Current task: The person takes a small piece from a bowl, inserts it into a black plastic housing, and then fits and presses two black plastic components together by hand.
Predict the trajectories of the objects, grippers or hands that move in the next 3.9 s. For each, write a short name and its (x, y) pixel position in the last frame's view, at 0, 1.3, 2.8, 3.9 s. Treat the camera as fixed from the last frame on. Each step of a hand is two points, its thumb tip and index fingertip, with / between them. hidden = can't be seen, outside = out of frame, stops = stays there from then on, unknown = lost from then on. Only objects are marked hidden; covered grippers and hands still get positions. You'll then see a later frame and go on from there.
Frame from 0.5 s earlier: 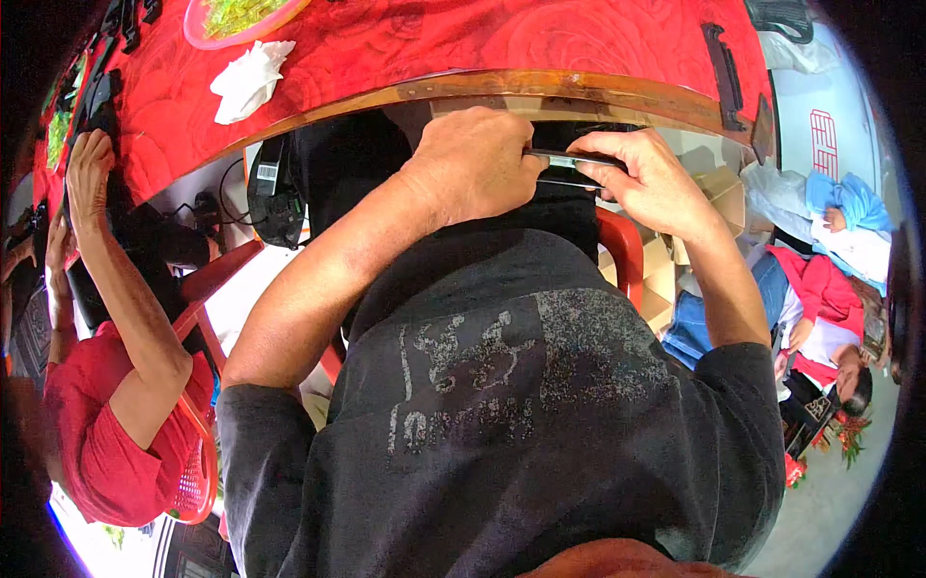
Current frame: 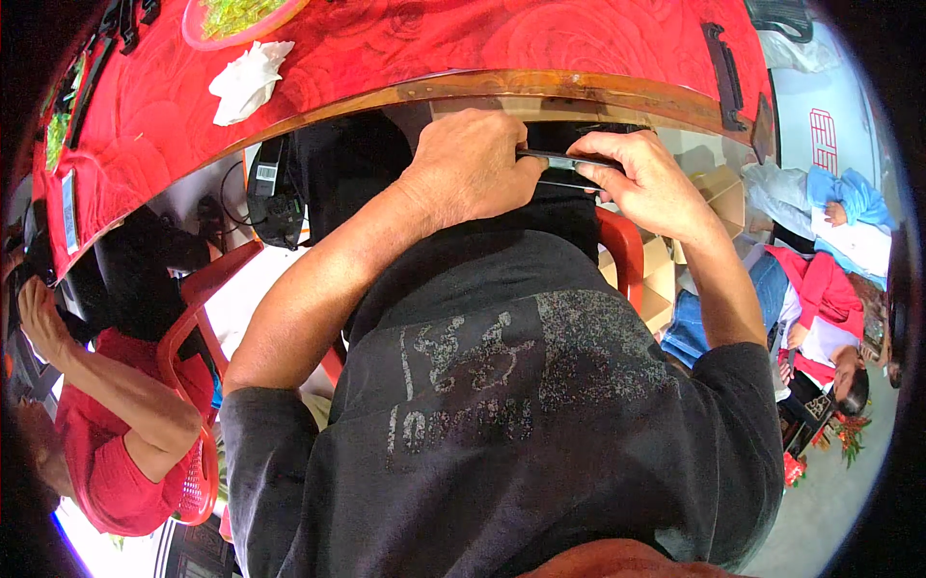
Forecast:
long black plastic housing: (557, 168) (561, 127) (577, 115) (716, 58)
left hand: (529, 164)/(504, 160) (522, 101)/(511, 91) (552, 100)/(552, 91) (543, 92)/(530, 49)
right hand: (587, 168)/(575, 159) (590, 145)/(577, 135) (575, 123)/(573, 112) (701, 73)/(717, 70)

